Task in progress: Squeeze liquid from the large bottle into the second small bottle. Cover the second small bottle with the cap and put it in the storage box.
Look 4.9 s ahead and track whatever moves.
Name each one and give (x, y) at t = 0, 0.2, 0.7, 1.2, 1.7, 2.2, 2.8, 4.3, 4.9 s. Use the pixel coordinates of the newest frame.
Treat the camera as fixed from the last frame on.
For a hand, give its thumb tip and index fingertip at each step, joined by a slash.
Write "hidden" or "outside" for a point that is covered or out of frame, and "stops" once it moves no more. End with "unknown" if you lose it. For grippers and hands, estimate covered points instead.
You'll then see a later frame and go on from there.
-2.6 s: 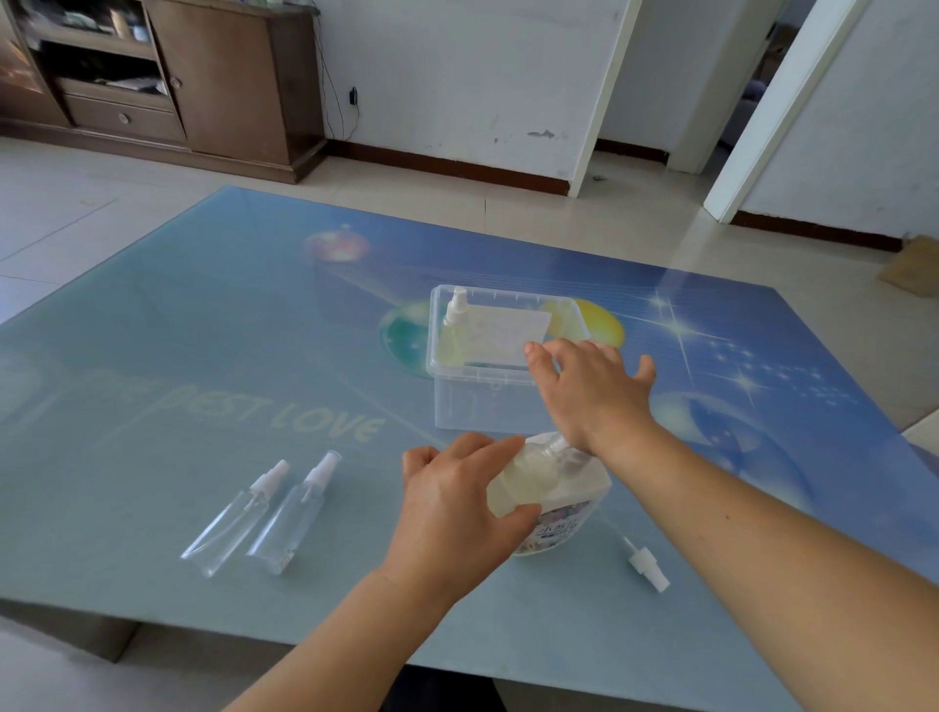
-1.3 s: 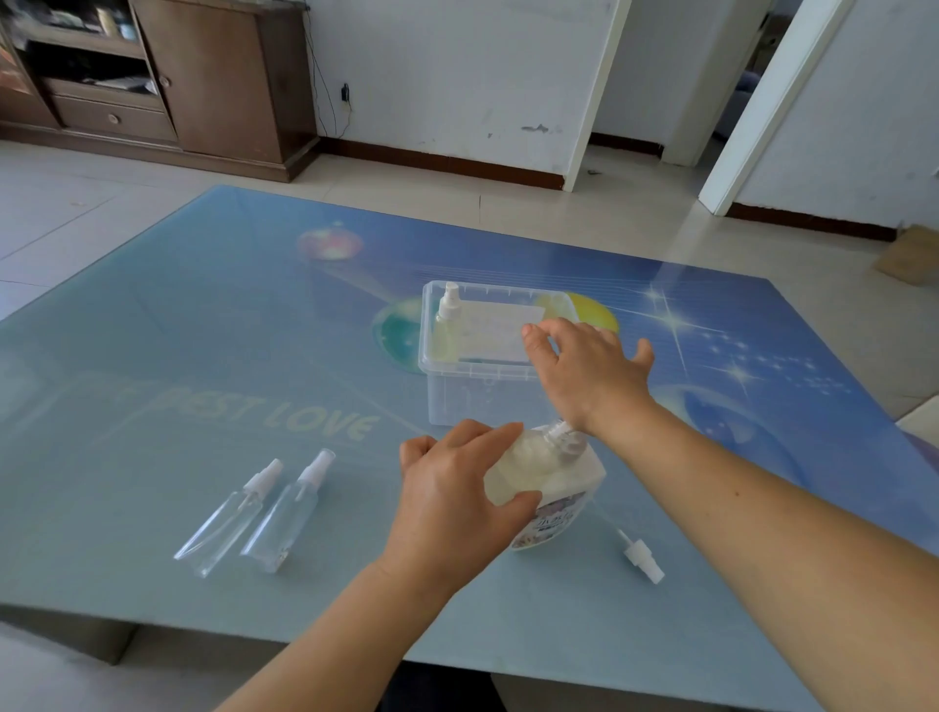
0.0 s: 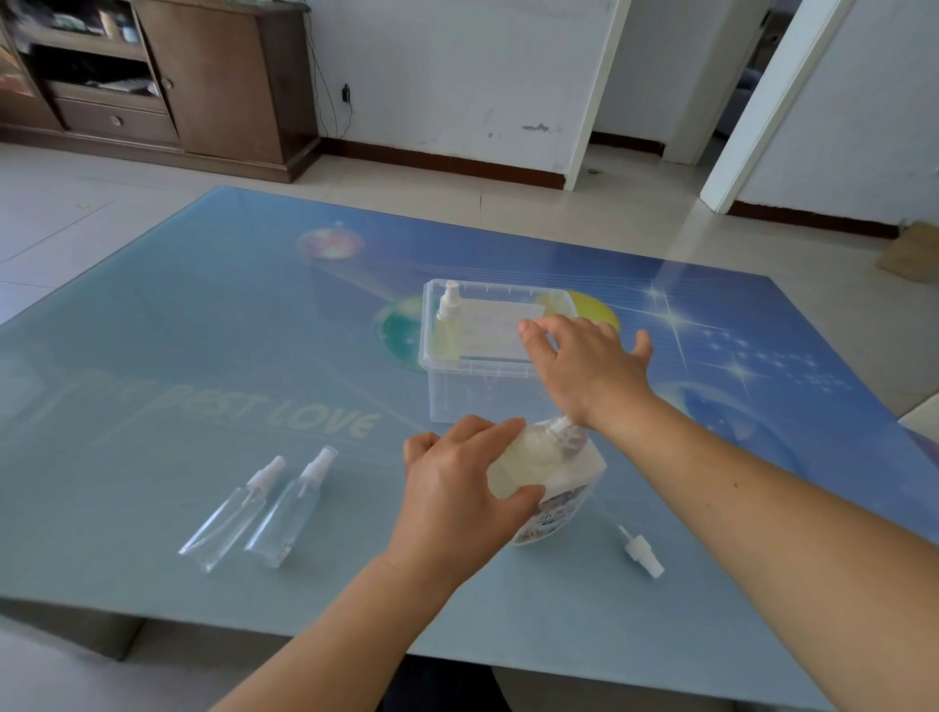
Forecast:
small clear spray bottle: (518, 464) (518, 463) (515, 468) (525, 484) (576, 523) (610, 545) (603, 545) (466, 521) (488, 539)
white spray cap with tube: (643, 553) (643, 553) (643, 553) (643, 553) (643, 553) (637, 541) (660, 520) (600, 440) (529, 503)
left hand: (539, 483)/(529, 424) (542, 484)/(530, 422) (540, 494)/(532, 436) (559, 519)/(528, 463) (599, 562)/(569, 508) (631, 583)/(610, 527) (624, 585)/(604, 529) (494, 544)/(459, 501) (518, 567)/(492, 512)
right hand: (526, 319)/(532, 332) (527, 317)/(532, 329) (529, 312)/(533, 344) (588, 298)/(562, 341) (641, 425)/(635, 430) (622, 544)/(627, 509) (647, 516)/(661, 492) (549, 442)/(572, 431) (512, 516)/(504, 496)

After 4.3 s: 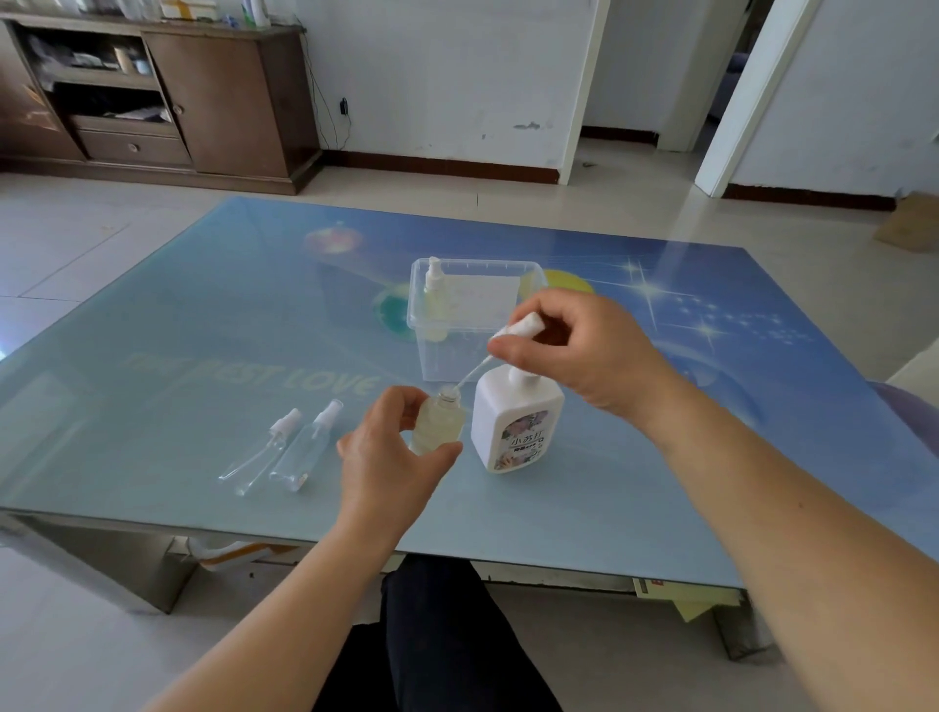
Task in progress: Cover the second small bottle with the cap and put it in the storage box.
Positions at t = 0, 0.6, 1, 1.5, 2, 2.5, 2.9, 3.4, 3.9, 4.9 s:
small clear spray bottle: (437, 423) (457, 434) (453, 427) (453, 426) (454, 425) (451, 420) (442, 395) (452, 273) (471, 309) (459, 306)
white spray cap with tube: (516, 333) (475, 389) (472, 382) (471, 382) (472, 381) (466, 375) (451, 346) (460, 218) (473, 264) (463, 268)
left hand: (462, 442)/(431, 406) (479, 456)/(456, 412) (474, 448)/(453, 404) (475, 446)/(452, 400) (477, 444)/(455, 404) (475, 439)/(450, 400) (467, 408)/(439, 370) (469, 274)/(446, 234) (440, 286)/(454, 264) (438, 278)/(453, 261)
right hand: (486, 344)/(508, 341) (468, 409)/(461, 394) (458, 400)/(461, 385) (458, 400)/(454, 382) (449, 398)/(453, 385) (446, 387)/(464, 382) (425, 360)/(444, 351) (433, 230)/(449, 224) (461, 251)/(471, 259) (454, 244)/(460, 232)

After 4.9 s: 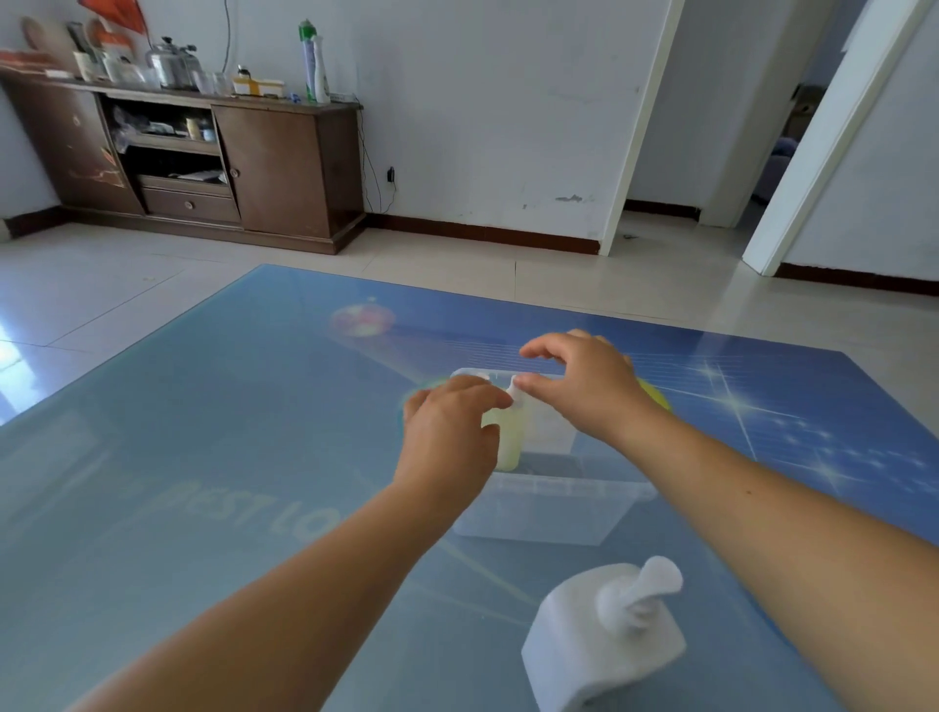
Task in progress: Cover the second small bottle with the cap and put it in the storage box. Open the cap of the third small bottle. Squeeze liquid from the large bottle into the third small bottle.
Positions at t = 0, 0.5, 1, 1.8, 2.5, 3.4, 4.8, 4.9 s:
small clear spray bottle: hidden hidden (291, 638) outside outside outside (562, 711) (563, 684)
white spray cap with tube: hidden hidden (312, 597) outside outside outside outside outside
left hand: (488, 416)/(509, 390) (329, 576)/(328, 489) (285, 678)/(308, 607) outside/(341, 708) outside outside outside outside/(553, 690)
right hand: (511, 366)/(518, 347) (382, 509)/(387, 471) (320, 622)/(317, 595) (389, 675)/outside outside outside (728, 546)/(716, 507) (729, 477)/(693, 452)

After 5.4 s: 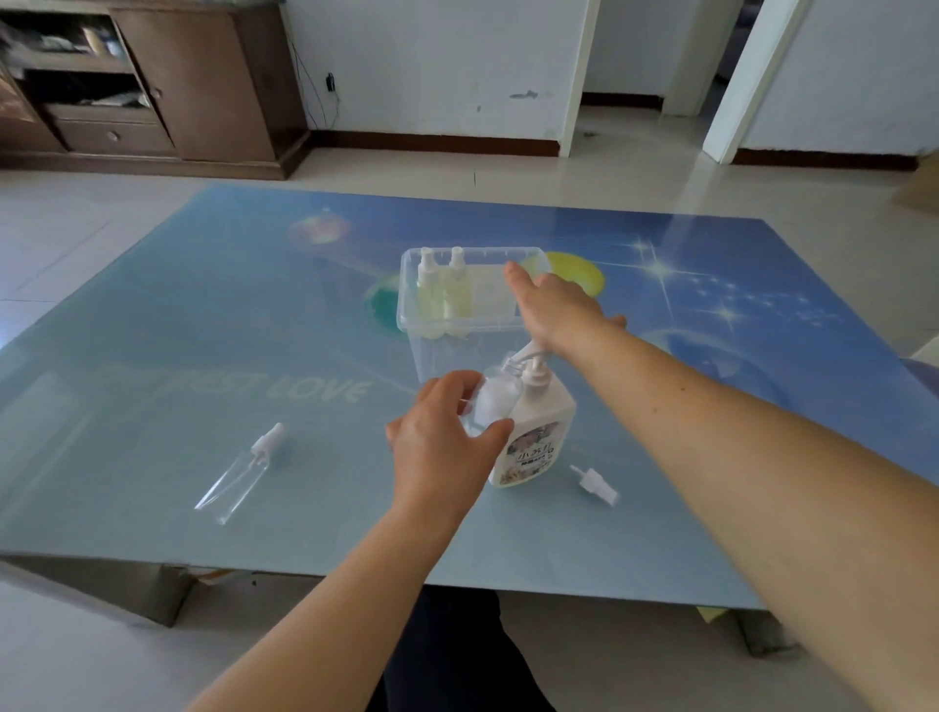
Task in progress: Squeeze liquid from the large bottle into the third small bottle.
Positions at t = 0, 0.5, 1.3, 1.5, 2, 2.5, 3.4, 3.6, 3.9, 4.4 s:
right hand: (516, 260)/(537, 289) (502, 277)/(529, 282) (491, 285)/(520, 271) (483, 275)/(517, 254) (485, 279)/(520, 272) (490, 283)/(520, 285) (490, 277)/(518, 287) (490, 286)/(519, 294) (492, 278)/(521, 288) (496, 278)/(528, 286)

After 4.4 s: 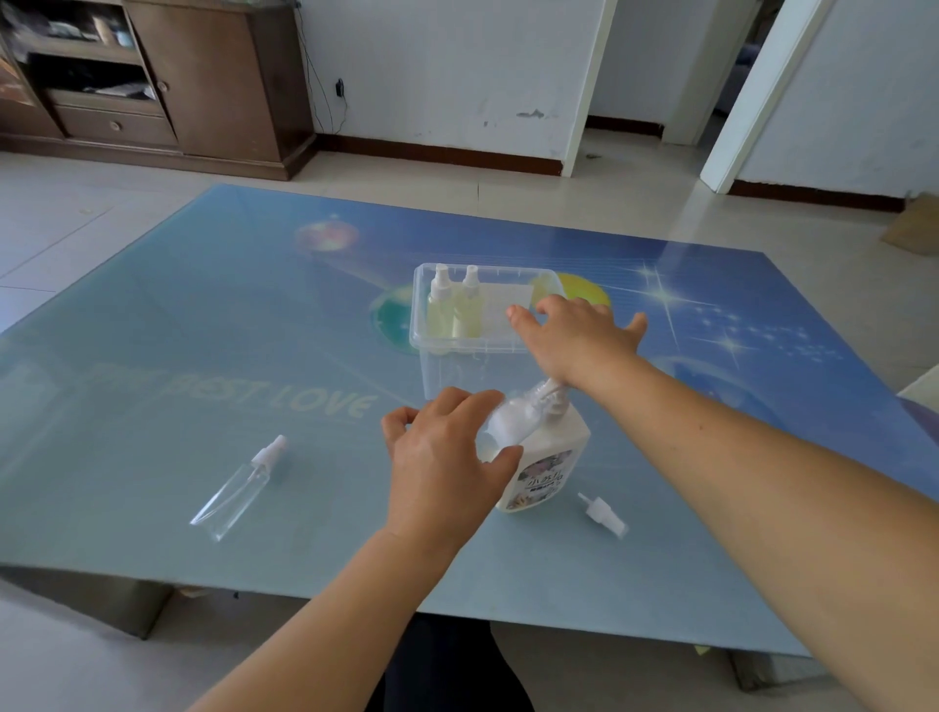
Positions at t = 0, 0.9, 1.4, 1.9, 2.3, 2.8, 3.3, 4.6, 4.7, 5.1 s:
right hand: (516, 302)/(544, 310) (518, 313)/(539, 330) (517, 307)/(539, 323) (520, 306)/(537, 328) (517, 308)/(543, 320) (515, 312)/(540, 314) (517, 310)/(546, 310) (513, 316)/(543, 318) (512, 308)/(543, 306) (516, 308)/(547, 314)

